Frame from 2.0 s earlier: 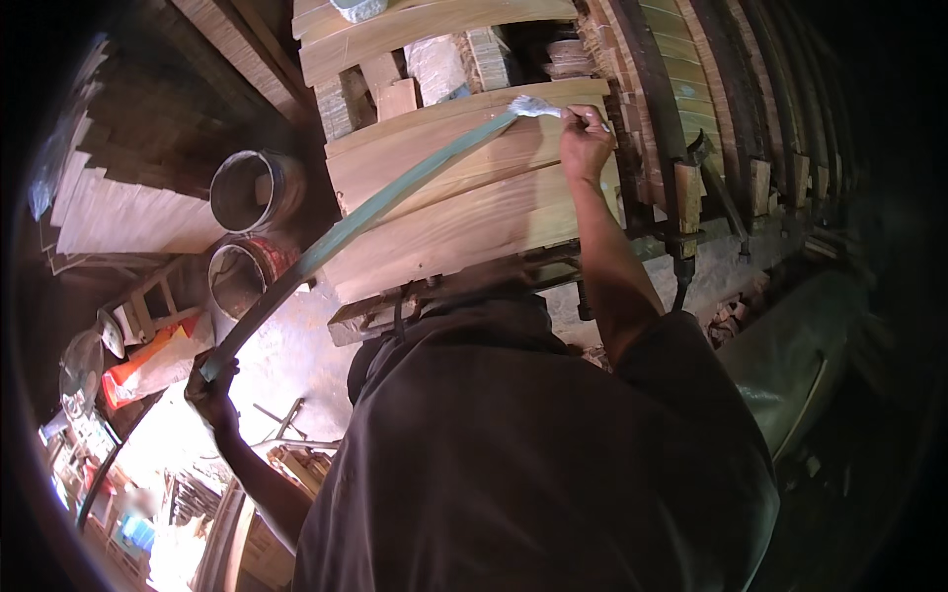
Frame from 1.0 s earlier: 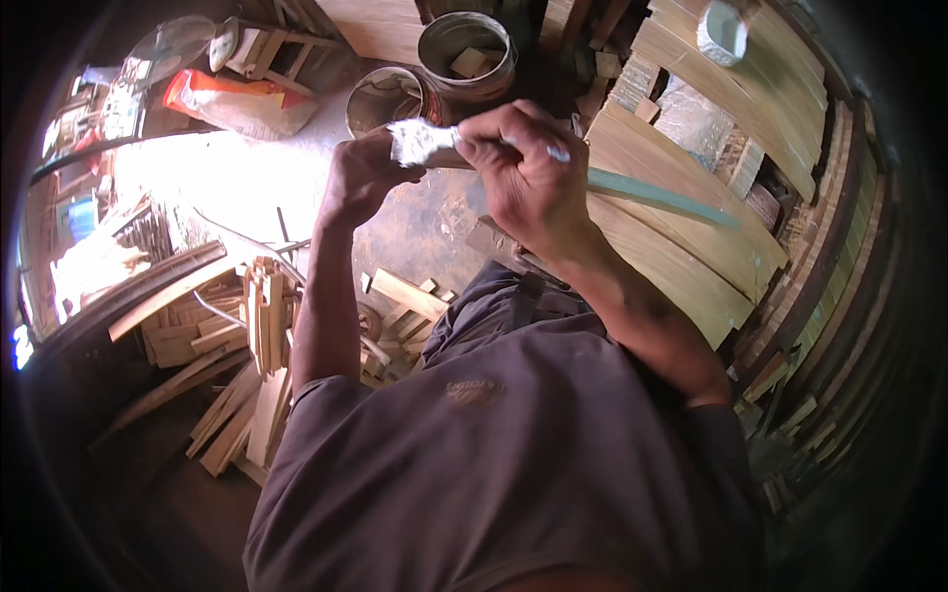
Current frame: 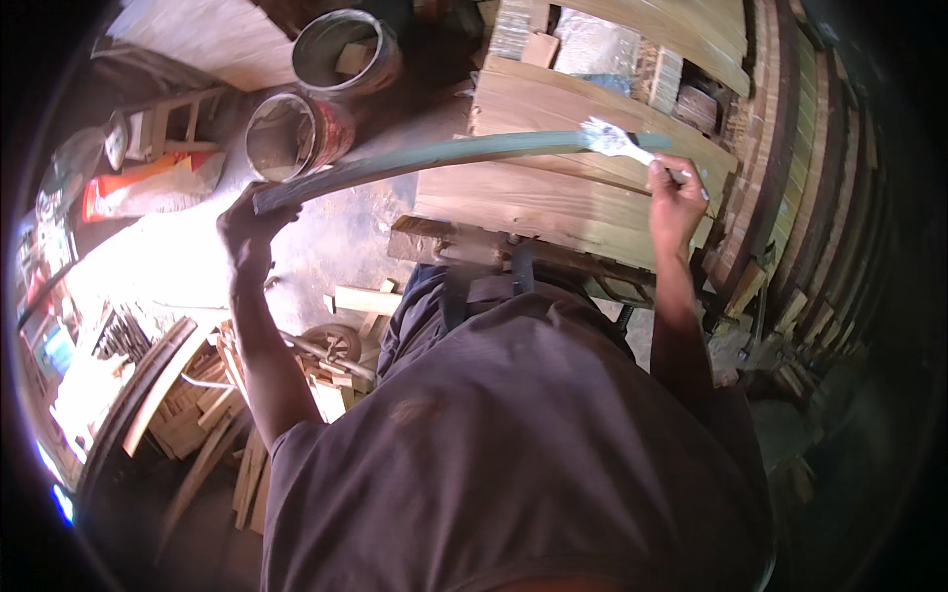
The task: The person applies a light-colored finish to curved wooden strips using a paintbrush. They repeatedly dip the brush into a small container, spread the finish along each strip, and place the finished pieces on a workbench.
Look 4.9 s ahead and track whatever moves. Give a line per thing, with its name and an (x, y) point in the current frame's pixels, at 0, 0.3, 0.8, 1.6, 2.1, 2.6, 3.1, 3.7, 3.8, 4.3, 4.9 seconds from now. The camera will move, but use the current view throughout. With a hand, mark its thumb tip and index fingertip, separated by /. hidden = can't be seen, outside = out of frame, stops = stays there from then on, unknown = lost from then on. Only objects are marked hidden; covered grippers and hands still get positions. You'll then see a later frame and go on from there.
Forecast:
wide curved wooden strip: (441, 152) (504, 122) (630, 60) (612, 45) (611, 43) (634, 47) stops
paintbrush: (634, 151) (714, 183) (708, 162) (664, 64) (666, 64) (718, 144) (720, 158) (723, 149) stops
left hand: (287, 205)/(285, 188) (260, 180)/(274, 166) (451, 30)/(463, 36) (502, 29)/(490, 25) (491, 28)/(488, 24) (462, 71)/(451, 63) (470, 82)/(464, 73) (443, 78)/(437, 65) (455, 71)/(448, 57) (453, 65)/(449, 56) outside
right hand: (652, 164)/(656, 161) (727, 194)/(730, 192) (720, 181)/(718, 181) (681, 81)/(678, 79) (674, 83)/(668, 80) (727, 162)/(729, 162) (732, 171)/(732, 170) (735, 163)/(736, 162) (740, 168)/(741, 166) (738, 160)/(738, 159) (733, 169)/(731, 166)

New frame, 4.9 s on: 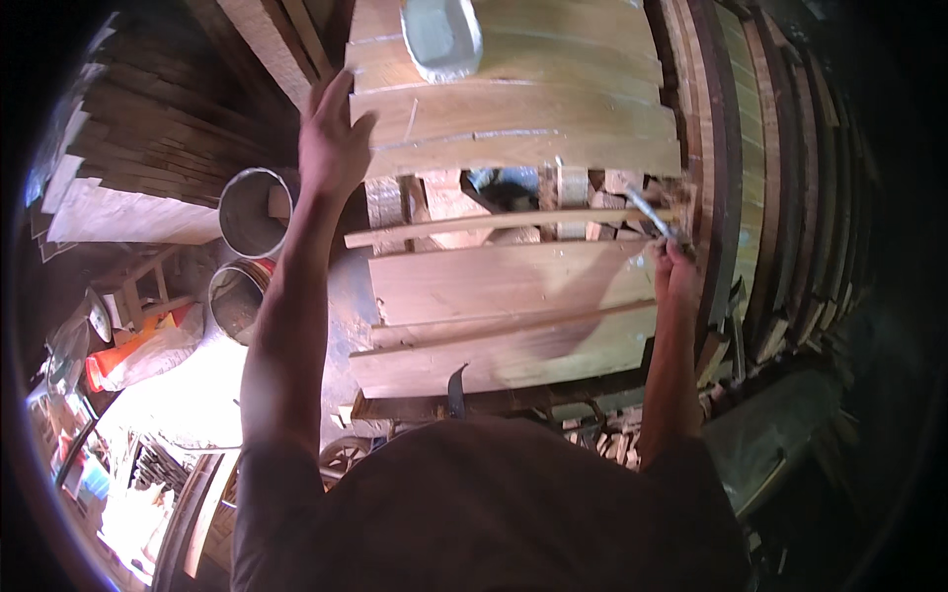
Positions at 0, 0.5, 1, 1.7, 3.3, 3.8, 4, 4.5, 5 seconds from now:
paintbrush: (655, 218) (625, 253) (606, 277) (655, 399) (350, 583) (440, 574) (463, 591) (461, 590) (472, 591)
small white scoop container with wooden handle: (440, 34) (434, 38) (404, 156) (398, 388) (368, 588) (467, 580) (489, 580) (486, 584) (494, 588)
left hand: (365, 112)/(352, 71) outside (350, 159)/(353, 113) (355, 407)/(344, 389) outside outside outside outside outside
right hand: (674, 237)/(671, 233) (650, 267)/(646, 267) (630, 297)/(629, 291) (671, 420)/(667, 415) (346, 581)/(342, 584) (424, 567)/(426, 578) (411, 550)/(406, 545) (379, 556)/(375, 549) (388, 542)/(386, 538)

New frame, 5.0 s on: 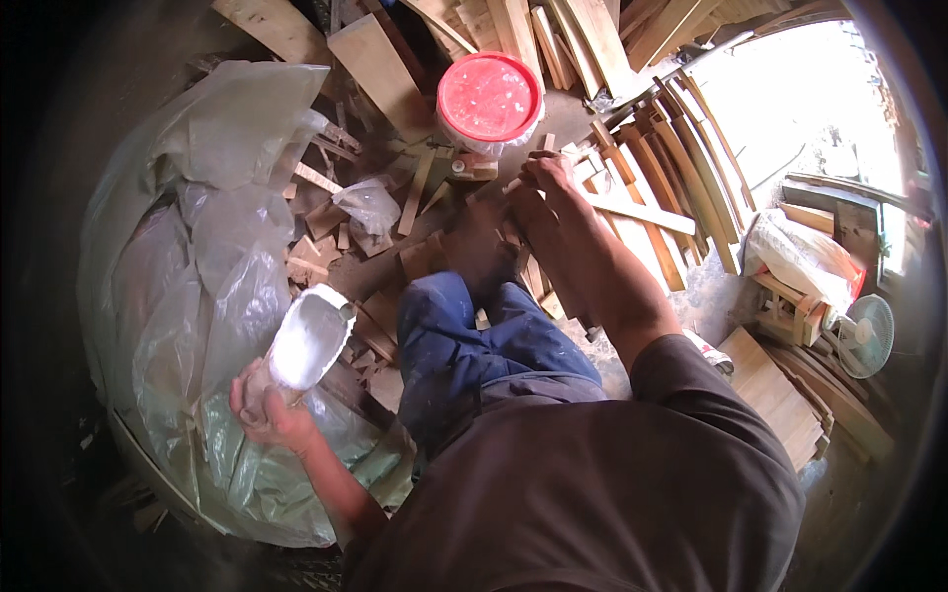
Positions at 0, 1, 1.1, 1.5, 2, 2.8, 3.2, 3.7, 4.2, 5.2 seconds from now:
paintbrush: (342, 314) (377, 141) (384, 138) (399, 143) (439, 87) (457, 94) (508, 108) (517, 108) (478, 82) (417, 94)
small white scoop container with wooden handle: (307, 342) (343, 139) (349, 133) (364, 136) (402, 80) (420, 81) (405, 99) (410, 94) (463, 72) (390, 88)
round red bucket lid: (487, 98) (489, 103) (492, 108) (495, 95) (629, 199) (623, 180) (623, 180) (623, 180) (623, 180) (515, 97)
left hand: (268, 392)/(236, 376) (305, 146)/(305, 130) (310, 138)/(309, 122) (325, 140)/(325, 123) (370, 89)/(371, 66) (400, 86)/(403, 67) (381, 108)/(380, 87) (388, 97)/(388, 81) (443, 68)/(444, 54) (356, 96)/(353, 78)
right hand: (526, 162)/(525, 154) (527, 143)/(530, 155) (519, 145)/(519, 156) (530, 130)/(539, 138) (627, 259)/(634, 272) (475, 98)/(478, 94) (500, 112)/(505, 117) (529, 109)/(526, 115) (534, 111)/(544, 118) (550, 138)/(553, 144)

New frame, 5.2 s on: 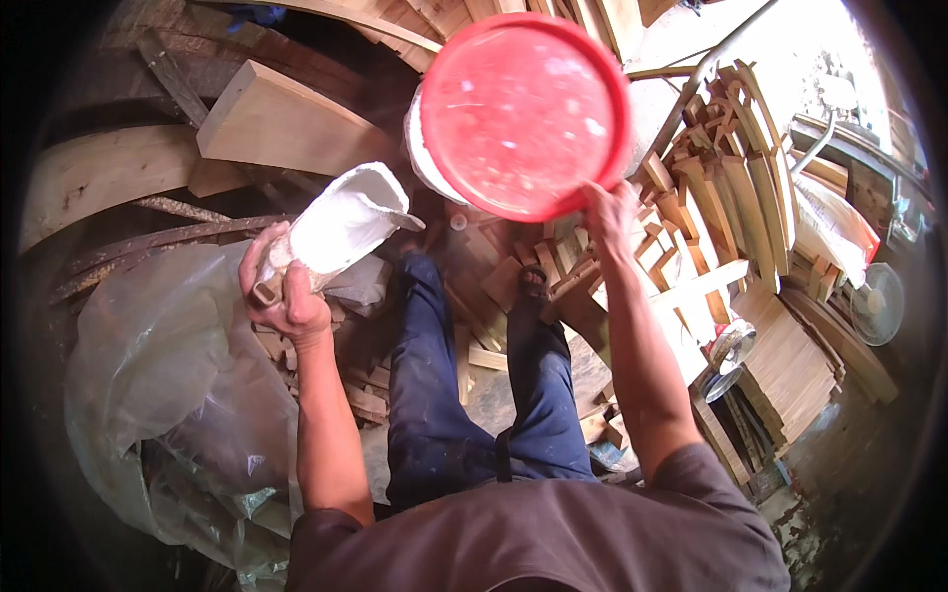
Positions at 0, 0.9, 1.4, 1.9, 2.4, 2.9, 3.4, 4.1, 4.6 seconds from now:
paintbrush: (396, 218) (398, 240) (526, 351) (744, 521) (672, 544) (649, 553) (639, 542) (626, 518) (633, 518)
small white scoop container with wooden handle: (344, 223) (351, 246) (465, 437) (733, 590) (688, 574) (662, 564) (649, 550) (642, 527) (644, 528)
round red bucket lid: (524, 117) (489, 129) (489, 150) (489, 150) (489, 150) (489, 150) (489, 150) hidden hidden
left hand: (295, 271)/(270, 231) (310, 288)/(287, 251) (414, 490)/(361, 464) outside (671, 579)/(685, 590) (657, 575)/(669, 573) (655, 549)/(660, 547) (645, 523)/(650, 525) (647, 525)/(652, 524)
right hand: (591, 189)/(595, 193) (513, 173)/(513, 138) (540, 372)/(546, 332) (733, 518)/(754, 521) (676, 540)/(683, 543) (654, 547)/(661, 550) (634, 542)/(641, 543) (624, 520)/(626, 518) (635, 517)/(636, 516)

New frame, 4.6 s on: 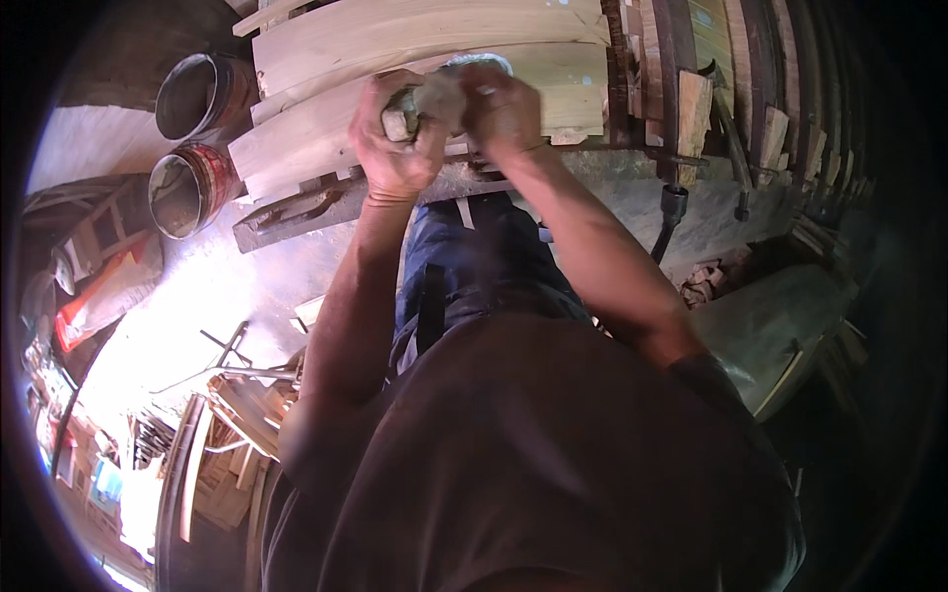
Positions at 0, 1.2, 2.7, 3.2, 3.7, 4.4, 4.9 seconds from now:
paintbrush: (477, 89) (421, 95) (511, 121) (504, 97) (520, 121) (515, 72) (451, 65)
small white scoop container with wooden handle: (456, 92) (440, 100) (461, 109) (451, 101) (465, 117) (459, 85) (446, 102)
left hand: (432, 111)/(416, 82) (415, 115)/(413, 75) (429, 136)/(420, 95) (420, 110)/(414, 73) (448, 106)/(421, 71) (418, 39)/(407, 15) (427, 54)/(412, 20)
right hand: (468, 88)/(465, 82) (440, 105)/(421, 97) (514, 127)/(503, 115) (514, 112)/(495, 92) (521, 121)/(526, 121) (519, 71)/(523, 70) (444, 66)/(440, 57)

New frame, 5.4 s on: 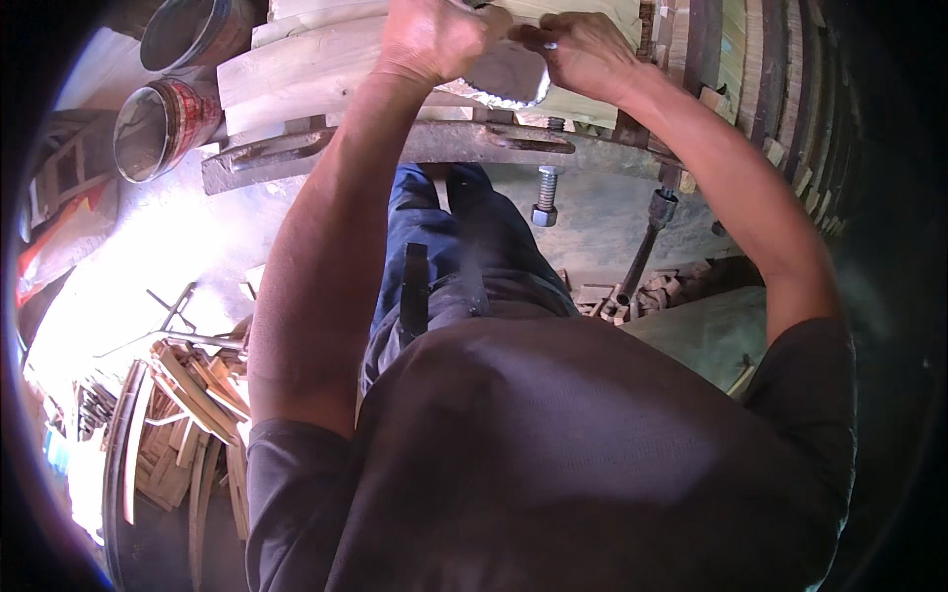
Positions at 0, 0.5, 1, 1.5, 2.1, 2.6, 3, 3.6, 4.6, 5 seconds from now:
paintbrush: (529, 37) (547, 84) (549, 67) (526, 102) (503, 62) (523, 62) (486, 60) (468, 70) (473, 63) (510, 72)
small white scoop container with wooden handle: (499, 68) (510, 84) (512, 68) (507, 70) (495, 58) (502, 60) (494, 56) (503, 51) (493, 46) (501, 50)
left hand: (498, 17)/outside (507, 37)/outside (490, 43)/outside (483, 53)/(460, 0) (450, 57)/(450, 2) (459, 55)/(470, 9) (458, 53)/(464, 5) (462, 55)/(469, 11) (459, 42)/outside (459, 44)/outside
right hand: (540, 55)/(509, 38) (555, 94)/(559, 96) (564, 72)/(560, 64) (533, 107)/(534, 108) (506, 81)/(496, 67) (504, 74)/(487, 62) (510, 85)/(478, 70) (491, 85)/(476, 62) (499, 69)/(475, 70) (528, 79)/(510, 71)

